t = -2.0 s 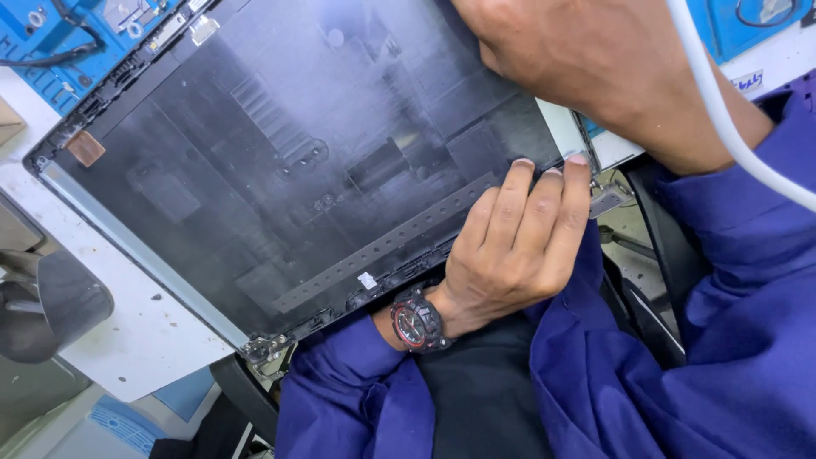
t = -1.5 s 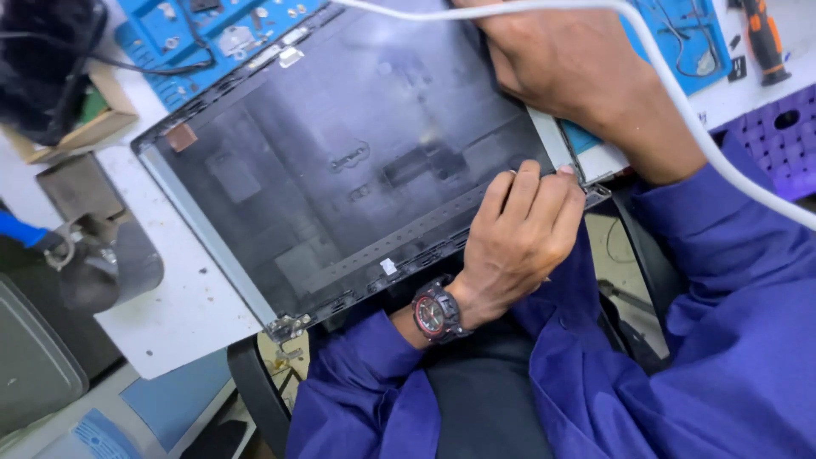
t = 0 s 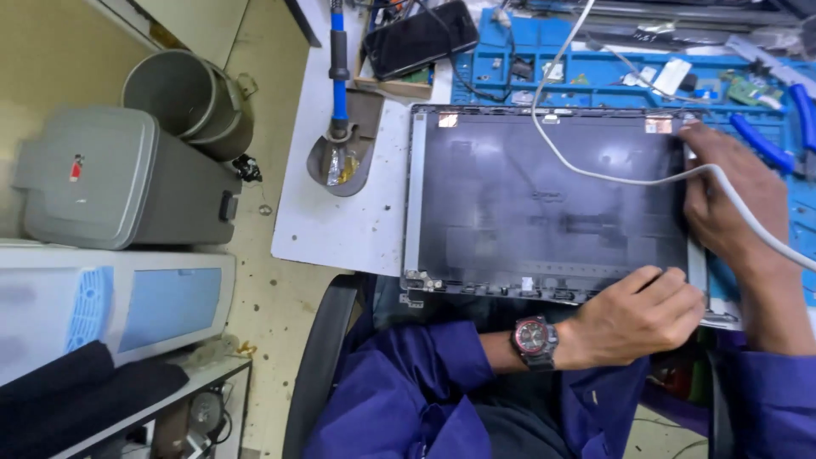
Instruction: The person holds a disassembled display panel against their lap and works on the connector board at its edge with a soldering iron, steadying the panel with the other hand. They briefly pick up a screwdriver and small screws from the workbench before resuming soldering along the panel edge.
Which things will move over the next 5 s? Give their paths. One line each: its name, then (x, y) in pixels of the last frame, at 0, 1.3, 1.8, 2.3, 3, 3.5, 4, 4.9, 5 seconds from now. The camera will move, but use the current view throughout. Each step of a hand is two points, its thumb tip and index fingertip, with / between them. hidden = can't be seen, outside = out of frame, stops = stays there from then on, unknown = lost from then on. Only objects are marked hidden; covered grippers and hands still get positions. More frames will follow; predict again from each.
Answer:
left hand: (692, 294)/(683, 302) (686, 331)/(676, 339) (697, 350)/(717, 334) (678, 335)/(715, 326) (675, 333)/(718, 329) (674, 333)/(719, 328) (676, 334)/(718, 329) (662, 331)/(705, 326) (665, 332)/(707, 327)
right hand: (701, 167)/(683, 128) (705, 181)/(702, 145) (655, 198)/(654, 167) (656, 180)/(668, 147) (647, 180)/(664, 147) (647, 179)/(665, 148) (645, 180)/(663, 147) (645, 175)/(665, 139) (643, 176)/(665, 138)

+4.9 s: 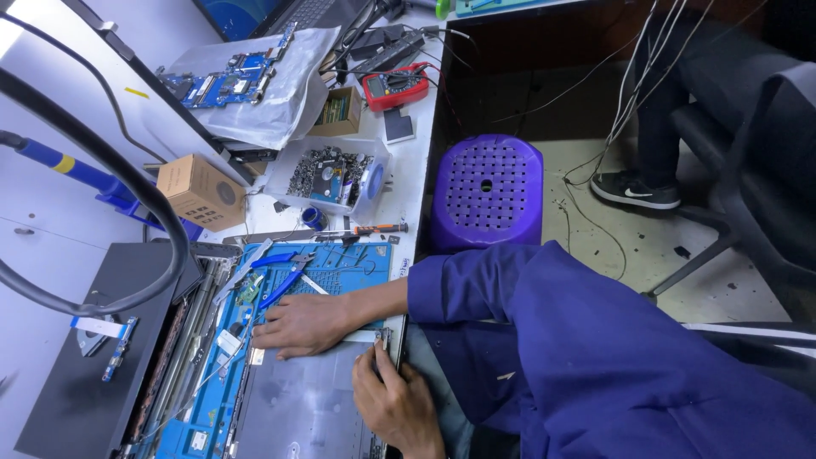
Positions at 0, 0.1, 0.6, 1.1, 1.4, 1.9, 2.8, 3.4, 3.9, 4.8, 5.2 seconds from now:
orange and black screwdriver: (376, 229) (376, 229) (376, 229) (376, 229) (376, 229) (376, 229) (376, 229) (374, 230) (439, 237) (484, 335) (442, 396)
left hand: (385, 371)/(378, 343) (385, 369)/(378, 343) (381, 366)/(376, 338) (345, 397)/(348, 396) (335, 396)/(343, 390) (338, 391)/(341, 386) (369, 361)/(351, 360) (357, 362)/(354, 360) (358, 375)/(352, 368) outside outside
right hand: (279, 359)/(254, 345) (279, 360)/(253, 345) (274, 353)/(250, 341) (263, 354)/(248, 361) (268, 343)/(242, 349) (265, 345)/(238, 359) (355, 281)/(349, 282) (377, 237)/(377, 231) (431, 242)/(434, 231) (465, 353)/(419, 353) (436, 425)/(402, 421)

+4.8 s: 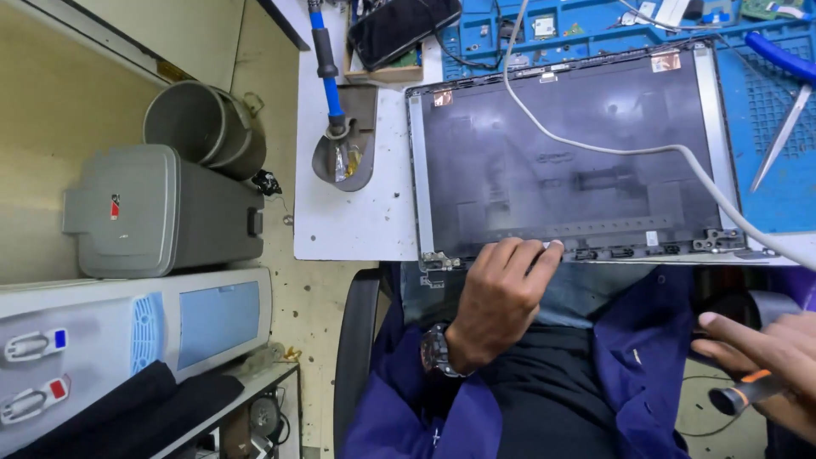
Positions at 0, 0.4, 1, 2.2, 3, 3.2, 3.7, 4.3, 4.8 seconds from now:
orange and black screwdriver: (755, 385) (707, 358) outside outside (815, 240) (799, 243) (797, 240) (799, 242) (806, 239)
left hand: (540, 257)/(557, 245) (541, 254)/(546, 247) (542, 260)/(551, 240) outside/(811, 346) (534, 77)/(523, 75) (515, 65)/(517, 80) (504, 71)/(522, 83) (534, 48)/(547, 62) (541, 53)/(556, 60)
right hand: (719, 357)/(708, 298) (681, 358)/(665, 308) (789, 351)/(802, 312) outside outside/(810, 202) outside/(815, 203) outside outside/(815, 203) outside

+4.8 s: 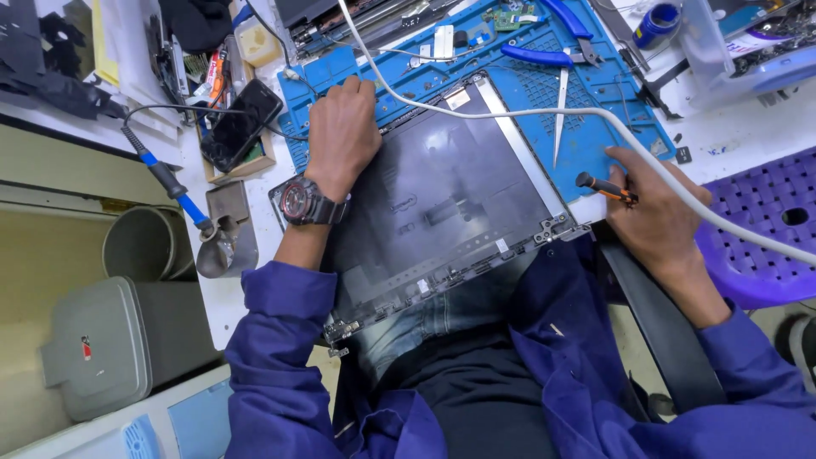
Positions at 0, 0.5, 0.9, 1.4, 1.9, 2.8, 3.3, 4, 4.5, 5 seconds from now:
orange and black screwdriver: (611, 190) (618, 189) (607, 328) (541, 300) (579, 223) (555, 233) (547, 231) (611, 129) (572, 106) (572, 106)
tiny brass screw insert: hidden hidden (530, 286) (517, 264) hidden hidden hidden hidden hidden hidden
left hand: (351, 114)/(364, 115) (497, 395)/(498, 423) (528, 288)/(515, 277) (513, 273)/(506, 254) (498, 222)/(500, 223) (508, 218)/(501, 223) (504, 219)/(498, 225) (503, 230)/(505, 225) (505, 249)/(502, 244) (508, 261)/(524, 256)
right hand: (619, 166)/(611, 152) (618, 169)/(609, 158) (562, 280)/(556, 281) (524, 270)/(518, 262) (557, 213)/(559, 210) (561, 209)/(544, 216) (552, 207)/(537, 218) (624, 155)/(629, 127) (560, 156)/(543, 136) (250, 285)/(243, 247)

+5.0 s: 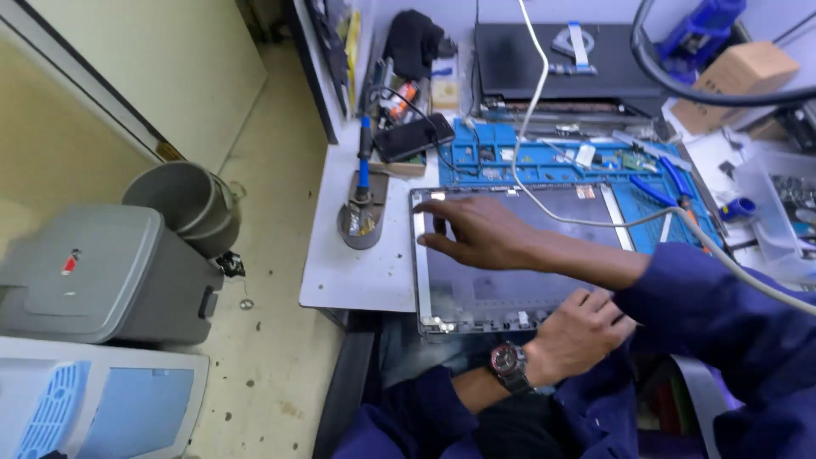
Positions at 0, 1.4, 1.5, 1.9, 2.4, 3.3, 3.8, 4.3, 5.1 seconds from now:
blue and black soldering iron: (365, 145) (636, 285) (705, 294) outside (770, 315) (778, 371) (761, 362) (779, 373) (797, 388)
left hand: (615, 320)/(630, 320) (609, 327)/(614, 321) (621, 322)/(630, 313) (620, 321)/(625, 314) (615, 317)/(618, 311) (602, 302)/(600, 299) (603, 303)/(600, 301) (600, 301)/(598, 297) (595, 301)/(599, 297)
right hand: (423, 241)/(414, 213) (600, 302)/(594, 278) (658, 314)/(654, 290) (810, 314)/(793, 299) (764, 316)/(756, 309) (787, 366)/(780, 378) (773, 357)/(762, 361) (797, 375)/(776, 365) outside/(795, 389)

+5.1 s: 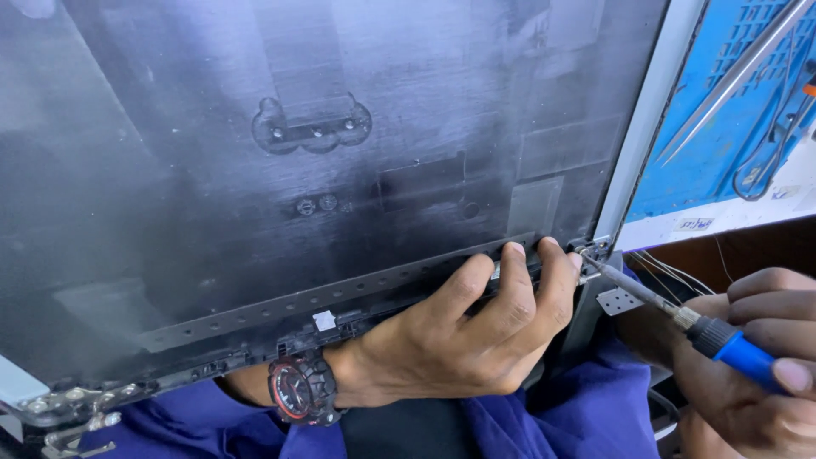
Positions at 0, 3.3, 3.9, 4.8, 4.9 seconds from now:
blue and black soldering iron: (762, 366) (767, 232) (707, 231) stops
left hand: (553, 290)/(564, 250) (531, 347)/(538, 339) (605, 298)/(594, 260) (564, 260)/(590, 256) (565, 258)/(589, 257)
right hand: (803, 427)/(760, 366) (795, 224)/(761, 215) (752, 225)/(702, 221) (726, 206)/(681, 226) (720, 201)/(681, 226)

